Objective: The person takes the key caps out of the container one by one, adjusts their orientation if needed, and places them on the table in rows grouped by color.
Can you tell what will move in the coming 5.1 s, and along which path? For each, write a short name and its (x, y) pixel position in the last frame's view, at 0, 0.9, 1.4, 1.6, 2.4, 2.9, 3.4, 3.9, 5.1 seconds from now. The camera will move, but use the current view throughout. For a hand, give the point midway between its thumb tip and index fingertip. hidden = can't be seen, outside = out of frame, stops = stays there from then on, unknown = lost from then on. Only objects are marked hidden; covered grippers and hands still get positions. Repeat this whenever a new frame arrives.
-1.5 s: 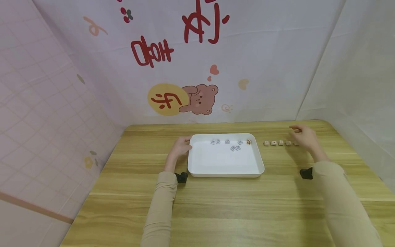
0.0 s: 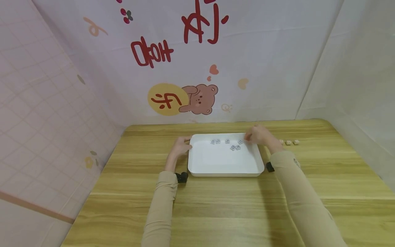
pink key cap: (249, 141) (256, 131) (260, 128) (265, 128) (291, 129) (304, 138) stops
right hand: (248, 141) (250, 132) (259, 129) (264, 128) (291, 129) (305, 137) (305, 139) (306, 138) (225, 131)

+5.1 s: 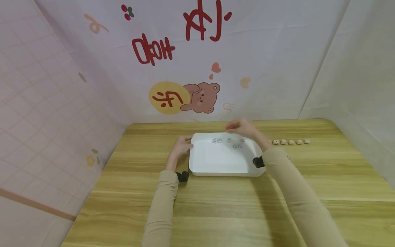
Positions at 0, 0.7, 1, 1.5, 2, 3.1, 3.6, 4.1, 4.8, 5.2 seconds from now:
white key cap: (220, 140) (220, 140) (220, 141) (220, 141) (222, 140) (232, 134) (238, 131) (257, 134) (270, 150) (271, 149)
right hand: (227, 130) (221, 141) (222, 143) (221, 143) (222, 142) (231, 137) (237, 132) (257, 135) (272, 151) (272, 150)

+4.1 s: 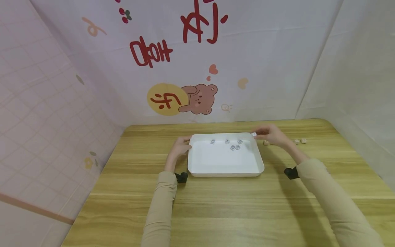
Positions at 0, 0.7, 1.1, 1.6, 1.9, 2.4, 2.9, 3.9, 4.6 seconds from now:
white key cap: (254, 134) (268, 150) stops
white key cap: (212, 141) (212, 141) (212, 141) (212, 141) (212, 141) (212, 141) (214, 142) (216, 141) (220, 138)
right hand: (254, 135) (269, 151) (269, 150) (253, 132) (230, 131) (213, 140) (215, 145) (217, 142) (219, 140)

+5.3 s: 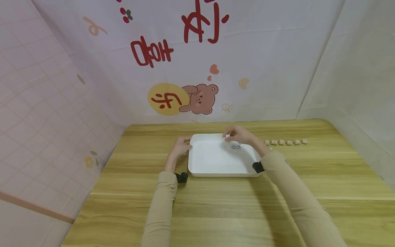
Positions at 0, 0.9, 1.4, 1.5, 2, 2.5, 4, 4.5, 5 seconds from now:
white key cap: (228, 136) (247, 135) (264, 140) (268, 140) (275, 149) stops
right hand: (225, 139) (245, 137) (265, 141) (269, 142) (278, 151) (279, 148) (228, 144) stops

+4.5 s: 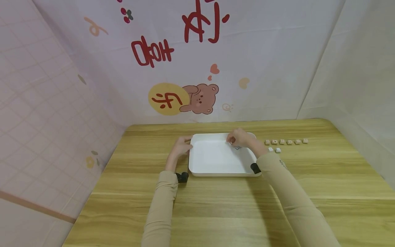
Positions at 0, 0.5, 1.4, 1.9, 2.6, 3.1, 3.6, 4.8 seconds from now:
white key cap: (230, 141) (228, 140) (238, 134) (267, 136) (285, 150) stops
right hand: (231, 145) (229, 142) (237, 135) (268, 138) (286, 151) (287, 151) (280, 139) (236, 150)

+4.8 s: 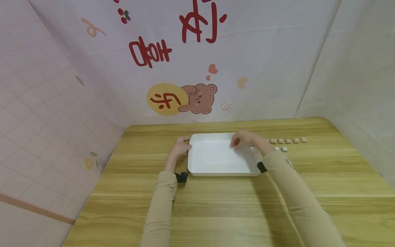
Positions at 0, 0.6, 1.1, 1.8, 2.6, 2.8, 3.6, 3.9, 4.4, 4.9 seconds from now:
white key cap: (234, 147) (233, 145) (236, 139) (249, 133) (256, 132) (258, 130) (274, 133) (285, 136) (292, 147) (291, 149)
right hand: (235, 149) (233, 145) (237, 140) (248, 135) (255, 133) (255, 133) (274, 134) (285, 137) (291, 149) (290, 148)

